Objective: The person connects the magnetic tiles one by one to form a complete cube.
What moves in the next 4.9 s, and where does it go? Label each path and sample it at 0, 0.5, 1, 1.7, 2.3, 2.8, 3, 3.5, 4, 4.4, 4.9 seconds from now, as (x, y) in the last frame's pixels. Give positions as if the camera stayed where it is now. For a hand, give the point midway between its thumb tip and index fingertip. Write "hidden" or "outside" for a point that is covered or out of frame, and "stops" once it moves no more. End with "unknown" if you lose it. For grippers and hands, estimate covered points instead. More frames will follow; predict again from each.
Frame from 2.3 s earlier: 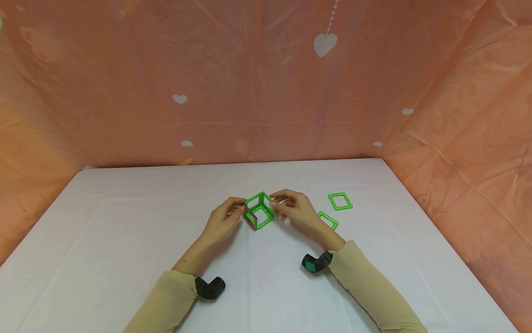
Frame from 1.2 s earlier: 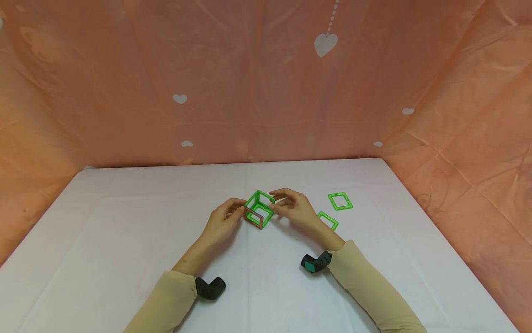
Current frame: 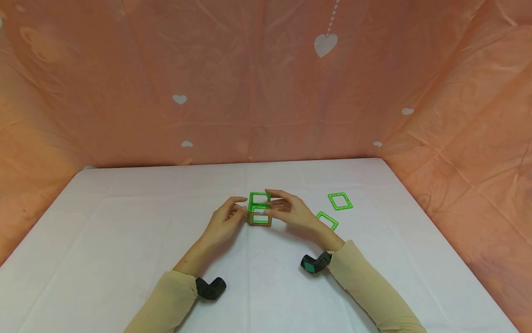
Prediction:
right hand: (263, 202) (263, 202) (266, 201) (283, 205) (295, 209) (304, 211) (306, 212) (310, 216) (316, 221) (317, 221) (309, 211)

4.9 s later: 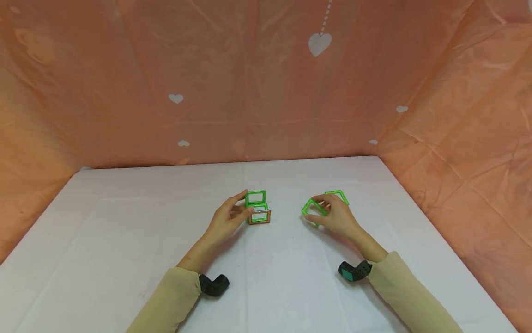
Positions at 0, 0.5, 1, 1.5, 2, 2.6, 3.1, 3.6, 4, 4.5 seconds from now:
green square magnetic tile: (314, 213) (302, 207) (290, 204) (285, 203) (281, 203) (275, 204) (271, 204) stops
right hand: (305, 209) (295, 202) (285, 199) (281, 198) (277, 199) (272, 200) (268, 203) (266, 203) (265, 202) (274, 200)

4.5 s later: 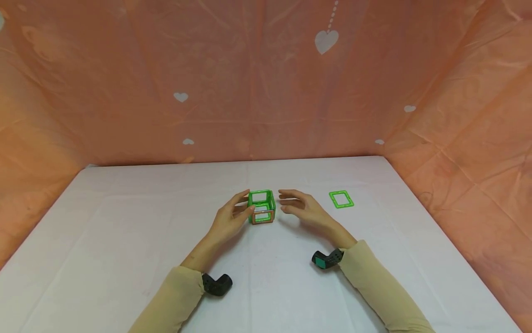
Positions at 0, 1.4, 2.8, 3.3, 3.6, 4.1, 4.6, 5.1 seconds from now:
green square magnetic tile: (341, 199) (341, 199) (339, 200) (330, 200) (325, 199) (316, 196) (305, 193) (293, 191)
right hand: (278, 200) (321, 196) (335, 200) (330, 202) (325, 200) (317, 198) (305, 195) (293, 193)

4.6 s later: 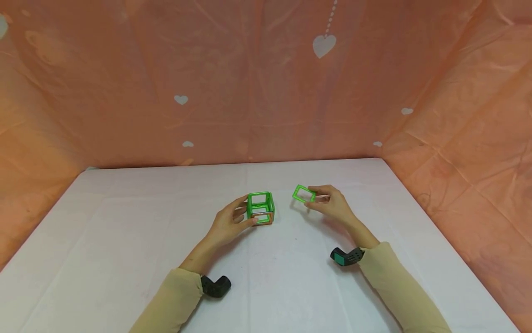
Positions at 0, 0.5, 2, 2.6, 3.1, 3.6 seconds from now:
green square magnetic tile: (304, 194) (292, 192) (267, 195) (260, 199) stops
right hand: (303, 197) (292, 194) (267, 195) (261, 199) stops

